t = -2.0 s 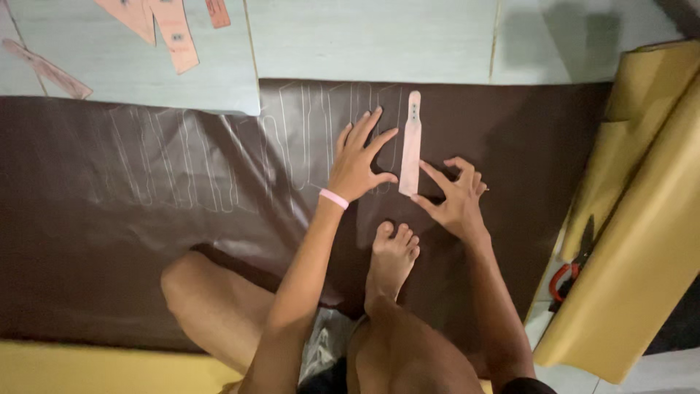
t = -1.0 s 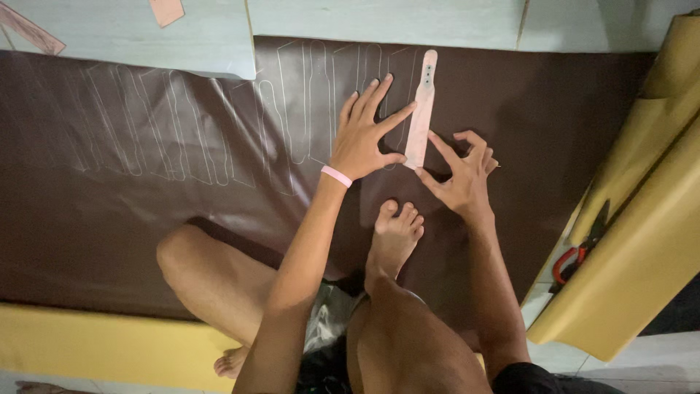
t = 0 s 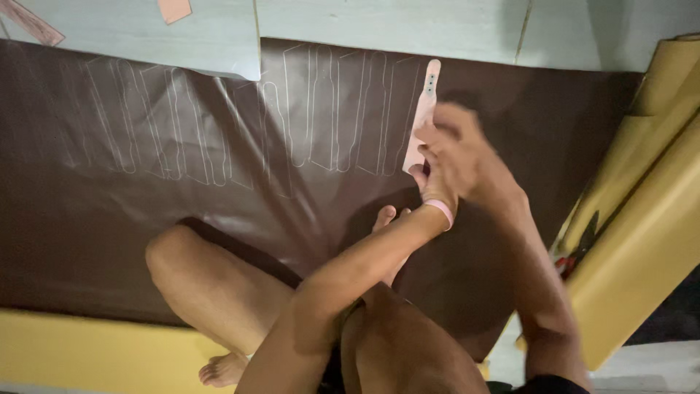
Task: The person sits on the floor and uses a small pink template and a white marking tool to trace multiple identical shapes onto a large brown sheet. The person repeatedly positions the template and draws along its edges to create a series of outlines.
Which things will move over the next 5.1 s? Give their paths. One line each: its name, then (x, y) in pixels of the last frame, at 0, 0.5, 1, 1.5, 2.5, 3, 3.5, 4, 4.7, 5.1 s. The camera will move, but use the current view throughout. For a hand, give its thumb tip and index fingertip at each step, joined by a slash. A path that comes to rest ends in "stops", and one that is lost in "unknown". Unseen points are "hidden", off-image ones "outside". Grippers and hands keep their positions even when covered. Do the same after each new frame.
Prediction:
pink strap-shaped template: (423, 116) (426, 115) (428, 104) (428, 117) (429, 113) (423, 115) (398, 112) (454, 134) (446, 118) (446, 117)
thin marking pen: (485, 141) (468, 106) (449, 65) (448, 75) (447, 94) (451, 83) (505, 109) (511, 134) (518, 166) (517, 166)
left hand: (409, 165)/(428, 135) (411, 167)/(433, 140) (444, 130)/(433, 103) (412, 137)/(421, 110) (408, 148)/(424, 117) (407, 149)/(433, 119) (398, 140)/(392, 124) (430, 160)/(440, 146) (427, 177)/(435, 119) (428, 176)/(436, 119)
right hand: (443, 149)/(433, 138) (429, 164)/(421, 159) (465, 72)/(454, 64) (444, 157)/(437, 145) (464, 104)/(455, 99) (462, 83)/(453, 81) (531, 129)/(520, 121) (450, 193)/(472, 154) (434, 176)/(454, 136) (433, 176)/(454, 136)

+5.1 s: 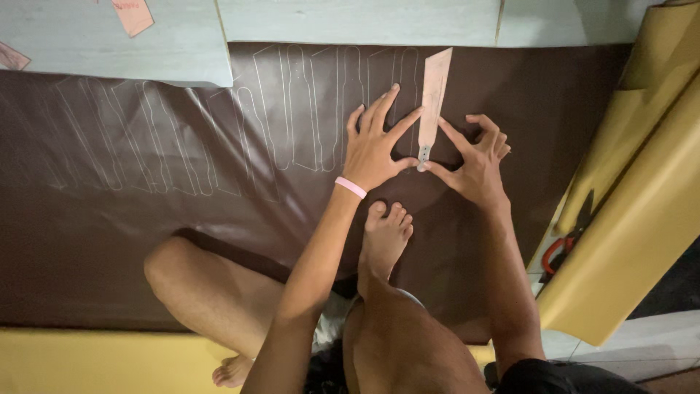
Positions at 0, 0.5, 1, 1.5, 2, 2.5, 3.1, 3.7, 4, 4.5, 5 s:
pink strap-shaped template: (432, 107) (434, 104) (436, 102) (435, 104) (439, 93) (435, 98) (432, 102) (430, 102) (390, 95) (458, 120) (451, 105)
thin marking pen: (507, 152) hidden hidden hidden (478, 44) (432, 166) (439, 162) (439, 152) (462, 150) hidden hidden
left hand: (419, 169)/(421, 110) (436, 153)/(441, 124) (453, 177)/(470, 154) (420, 158)/(445, 126) (448, 130)/(447, 119) (415, 146)/(430, 98) (415, 157)/(426, 105) (415, 159)/(437, 115) (389, 123)/(384, 98) (450, 137)/(458, 132) (433, 159)/(442, 107)
right hand: (424, 169)/(441, 126) (473, 128)/(484, 105) (434, 174)/(429, 165) (445, 91)/(446, 82) (509, 48)/(491, 55) (449, 180)/(437, 166) (457, 180)/(446, 172) (459, 166)/(445, 154) (485, 161)/(477, 155) (493, 161)/(498, 149) (444, 170)/(461, 134)

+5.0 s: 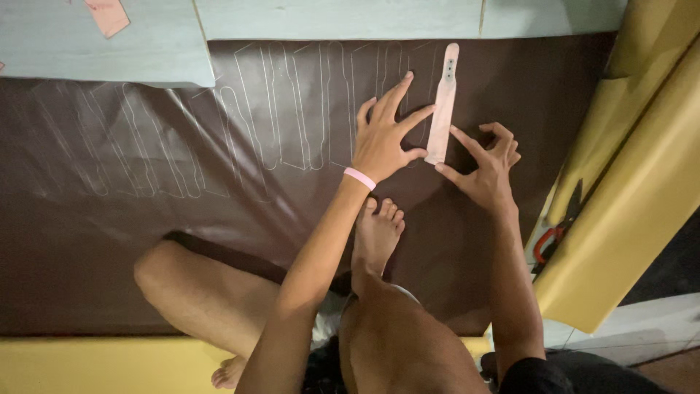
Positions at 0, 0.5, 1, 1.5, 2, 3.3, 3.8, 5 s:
thin marking pen: hidden hidden hidden hidden hidden (470, 72) (439, 173) (467, 84)
left hand: (426, 160)/(434, 109) (424, 162)/(432, 109) (427, 162)/(433, 109) (434, 144)/(437, 109) (428, 153)/(438, 131) (442, 124)/(447, 98) (429, 124)/(442, 84) (427, 142)/(442, 111)
right hand: (436, 171)/(454, 135) (435, 173)/(451, 135) (434, 170)/(451, 134) (444, 165)/(459, 129) (445, 162)/(432, 155) (495, 85)/(477, 83) (461, 193)/(450, 184) (483, 94)/(474, 90)

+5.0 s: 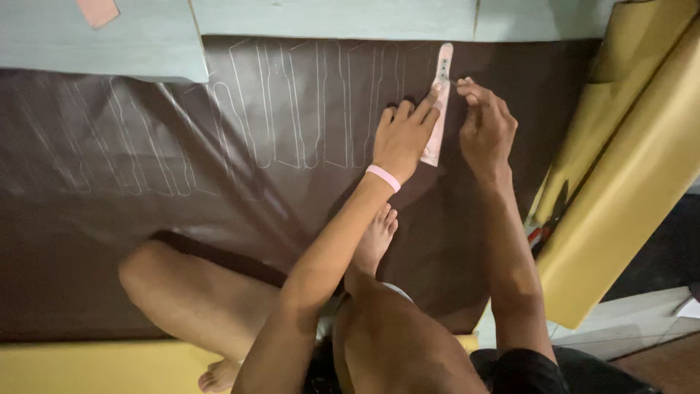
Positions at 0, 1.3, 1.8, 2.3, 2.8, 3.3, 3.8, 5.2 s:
pink strap-shaped template: (440, 106) (449, 123) (468, 118) (469, 179) (457, 122) (459, 92) (460, 90) (449, 98)
thin marking pen: (458, 83) (488, 268) hidden hidden hidden hidden hidden hidden
left hand: (419, 141)/(433, 110) (439, 148)/(456, 143) (421, 215)/(428, 191) (459, 298)/(467, 292) (432, 158)/(424, 119) (431, 157)/(439, 97) (436, 159)/(442, 97) (455, 155)/(456, 124)
right hand: (474, 93)/(465, 89) (460, 246)/(462, 240) (478, 233)/(484, 228) (463, 213)/(481, 179) (444, 167)/(460, 122) (439, 149)/(461, 106) (437, 150)/(461, 106) (451, 165)/(436, 156)

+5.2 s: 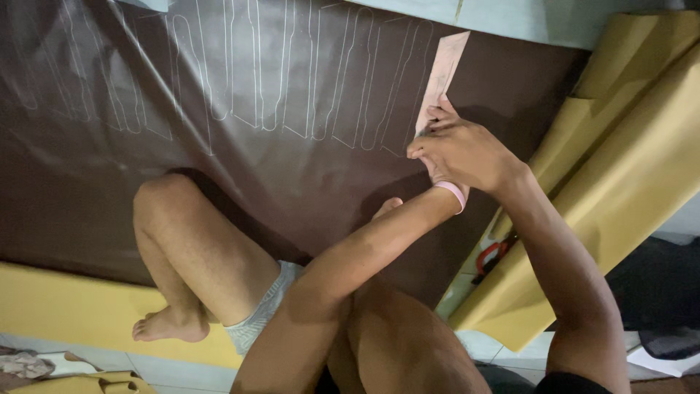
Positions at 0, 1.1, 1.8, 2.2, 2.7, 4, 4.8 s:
pink strap-shaped template: (436, 88) (439, 84) (437, 92) (437, 93) (436, 92) (413, 82) (459, 122)
thin marking pen: hidden (474, 42) (425, 165) (425, 169) (423, 168) (461, 144) hidden
left hand: (443, 149)/(446, 116) (430, 115)/(439, 80) (409, 140)/(433, 86) (408, 151)/(430, 94) (409, 154)/(424, 105) (406, 133)/(409, 95) (426, 141)/(433, 117)
right hand: (428, 162)/(414, 151) (504, 65)/(480, 58) (439, 181)/(427, 171) (445, 185)/(432, 172) (435, 182)/(426, 173) (484, 154)/(469, 152) (433, 184)/(461, 149)

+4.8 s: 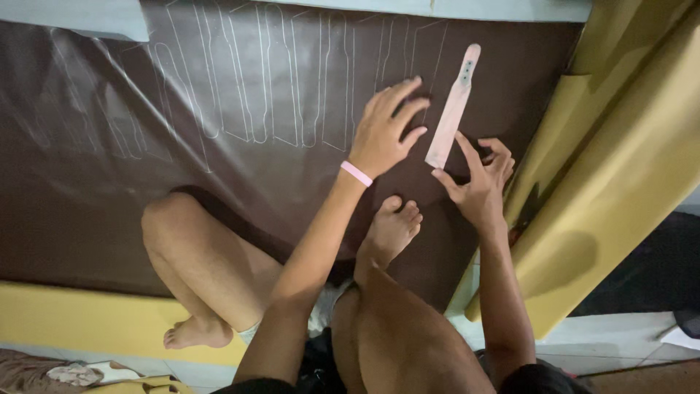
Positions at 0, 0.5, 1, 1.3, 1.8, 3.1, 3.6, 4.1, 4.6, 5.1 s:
pink strap-shaped template: (453, 108) (443, 94) (440, 94) (442, 92) (446, 93) (458, 98) (454, 95) (451, 89) (442, 88) (443, 89)
thin marking pen: hidden hidden hidden hidden hidden (485, 36) (444, 172) (454, 123) (465, 65) (477, 50)
left hand: (423, 132)/(428, 106) (420, 155)/(432, 101) (419, 152)/(431, 103) (421, 152)/(432, 102) (426, 149)/(455, 117) (435, 112)/(455, 77) (424, 127)/(450, 70) (433, 107)/(450, 76) (433, 114)/(452, 95) (431, 116)/(452, 96)
right hand: (434, 176)/(459, 138) (432, 163)/(451, 127) (430, 162)/(448, 129) (432, 160)/(449, 128) (470, 132)/(465, 117) (525, 57)/(499, 54) (460, 191)/(449, 180) (495, 147)/(483, 144) (485, 71)/(475, 66) (491, 52)/(479, 49)

